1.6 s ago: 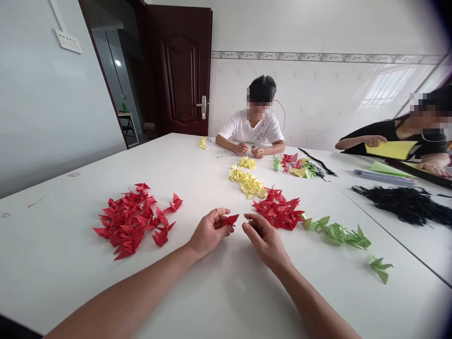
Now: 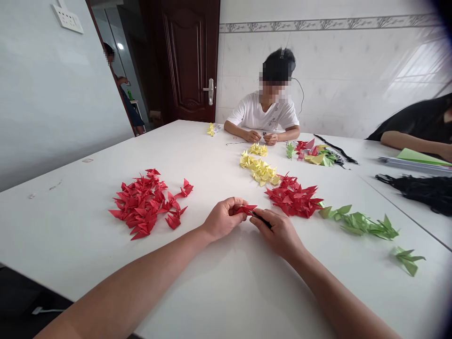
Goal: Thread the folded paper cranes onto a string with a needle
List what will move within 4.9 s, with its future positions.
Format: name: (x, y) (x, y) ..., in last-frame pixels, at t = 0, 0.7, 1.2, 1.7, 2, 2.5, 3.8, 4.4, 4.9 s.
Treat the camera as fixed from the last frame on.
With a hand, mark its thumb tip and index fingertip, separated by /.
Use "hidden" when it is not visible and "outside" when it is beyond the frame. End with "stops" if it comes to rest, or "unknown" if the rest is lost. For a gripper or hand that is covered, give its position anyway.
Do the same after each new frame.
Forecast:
black-handled needle tool: (262, 219) (266, 218) (270, 216) (329, 203) (319, 201) (304, 205) (260, 221) stops
red paper crane: (185, 189) (185, 189) (185, 189) (185, 189) (187, 188) (190, 187) (243, 210) stops
left hand: (251, 214)/(252, 207) (251, 215)/(251, 207) (253, 219)/(253, 208) (249, 222)/(252, 214) (199, 182)/(206, 176) (189, 188)/(192, 195) (247, 214)/(248, 206) stops
right hand: (253, 217)/(249, 217) (254, 215)/(253, 210) (259, 210)/(260, 222) (315, 194)/(313, 192) (306, 197)/(305, 193) (292, 198)/(288, 197) (254, 220)/(246, 217) (254, 221)/(247, 222) (253, 221)/(246, 222)

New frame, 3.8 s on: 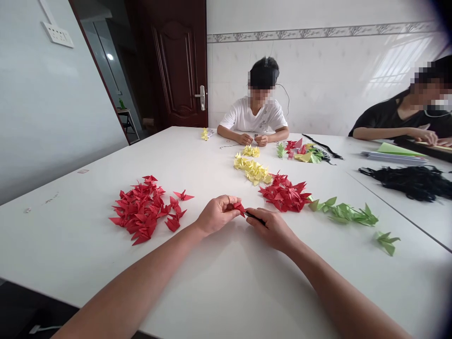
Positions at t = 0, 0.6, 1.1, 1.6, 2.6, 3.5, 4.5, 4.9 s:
black-handled needle tool: (255, 218) (255, 220) (255, 219) (261, 216) hidden (306, 197) (290, 200) (253, 219)
red paper crane: (184, 196) (184, 196) (184, 196) (184, 196) (184, 196) (184, 196) (213, 212) (216, 210)
left hand: (242, 212)/(244, 204) (243, 214)/(246, 207) (243, 215)/(246, 206) (238, 206)/(237, 199) (244, 222)/(245, 214) (218, 196)/(222, 191) (218, 205)/(220, 196) (216, 213)/(221, 207)
right hand: (249, 217)/(242, 215) (249, 218)/(243, 220) (248, 218)/(242, 220) (251, 216)/(248, 208) unknown

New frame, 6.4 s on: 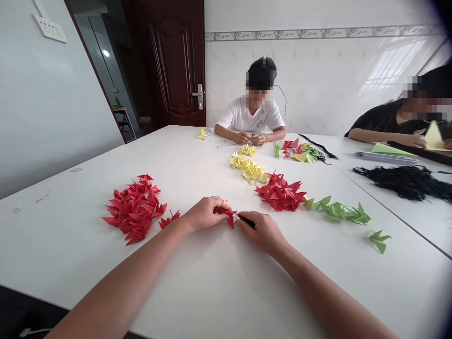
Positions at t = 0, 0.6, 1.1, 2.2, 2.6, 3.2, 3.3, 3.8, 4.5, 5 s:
black-handled needle tool: (246, 220) (254, 214) (318, 192) (253, 215) stops
red paper crane: (228, 215) (239, 212) hidden hidden hidden hidden hidden hidden hidden hidden
red paper crane: hidden (211, 229) (210, 228) (227, 211) stops
left hand: (230, 216)/(233, 214) (234, 218)/(235, 211) (215, 227)/(220, 211) (236, 217)/(235, 204) (236, 216)/(234, 208) (237, 213)/(237, 203) stops
right hand: (239, 220)/(237, 223) (247, 211)/(243, 211) (309, 188)/(307, 190) (245, 213)/(240, 210) stops

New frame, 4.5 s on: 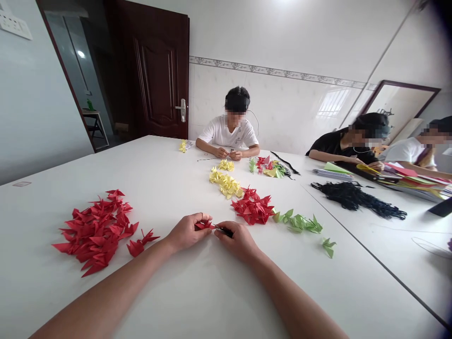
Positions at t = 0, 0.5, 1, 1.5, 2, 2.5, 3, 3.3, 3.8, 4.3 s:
black-handled needle tool: (225, 231) (227, 232) (237, 224) (243, 234) (223, 219) (225, 224) (223, 224) (224, 224) (224, 219) (225, 223)
red paper crane: (205, 226) (204, 227) (204, 225) (203, 224) (208, 215) (208, 215) (207, 214) (207, 215) (209, 212) (227, 207)
left hand: (214, 231)/(213, 221) (213, 231)/(213, 221) (213, 228)/(212, 218) (210, 228)/(210, 213) (216, 218)/(215, 201) (214, 219)/(215, 203) (214, 220)/(216, 205) (215, 219)/(216, 205) (215, 216)/(213, 204) (225, 215)/(220, 198)
right hand: (218, 233)/(213, 233) (218, 232)/(214, 231) (230, 225)/(232, 233) (235, 234)/(237, 244) (216, 216)/(215, 213) (218, 218)/(214, 216) (218, 220)/(213, 218) (218, 220)/(213, 219) (217, 216)/(215, 212) (215, 220)/(211, 219)

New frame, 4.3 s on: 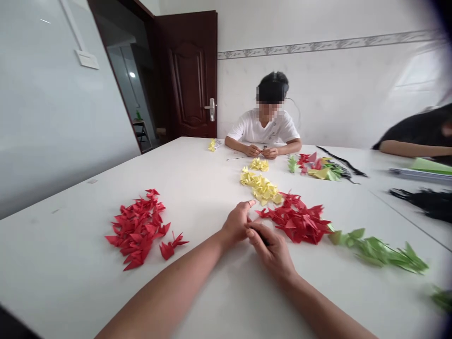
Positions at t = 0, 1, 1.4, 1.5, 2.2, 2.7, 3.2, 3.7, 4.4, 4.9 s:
black-handled needle tool: (261, 236) (257, 234) (255, 231) (256, 231) (251, 242) (249, 242) (260, 236) (265, 232) (255, 239) (255, 234)
red paper crane: hidden (181, 201) (227, 236) (225, 232) (231, 236) (232, 234) (237, 233) (247, 222) stops
left hand: (260, 223)/(253, 201) (183, 199)/(187, 192) (232, 235)/(236, 223) (231, 238)/(231, 219) (236, 240)/(237, 236) (236, 240)/(236, 238) (240, 233)/(240, 231) (241, 227)/(237, 203) (160, 196)/(162, 191) (183, 189)/(186, 184)
right hand: (248, 231)/(243, 228) (250, 230)/(245, 235) (251, 228)/(246, 233) (250, 230)/(246, 231) (244, 238)/(248, 250) (243, 238)/(247, 248) (246, 233)/(246, 228) (258, 232)/(257, 216) (252, 239)/(245, 234) (251, 235)/(245, 235)

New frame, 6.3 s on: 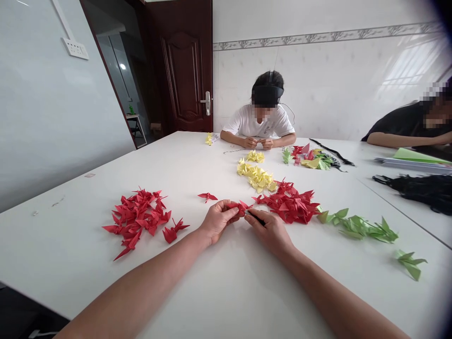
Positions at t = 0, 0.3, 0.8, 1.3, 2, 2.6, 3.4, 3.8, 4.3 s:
red paper crane: (238, 211) (236, 208) (236, 209) (237, 210) (238, 207) (249, 213) hidden hidden hidden
red paper crane: (208, 197) (208, 197) (208, 197) (208, 197) (208, 197) (208, 197) (209, 198) (222, 207) (243, 218)
left hand: (242, 208)/(237, 206) (242, 208)/(237, 206) (241, 209)/(237, 205) (242, 210)/(238, 204) (242, 209)/(238, 204) (248, 212)/(247, 210) (205, 202)/(214, 194) (221, 209)/(224, 203) (245, 222)/(250, 213)
right hand: (247, 216)/(243, 213) (246, 217)/(243, 213) (247, 216)/(244, 213) (247, 215)/(245, 213) (247, 214)/(245, 214) (248, 221)/(249, 209) (254, 214)/(254, 206) (247, 224)/(243, 214) (250, 216)/(252, 225)

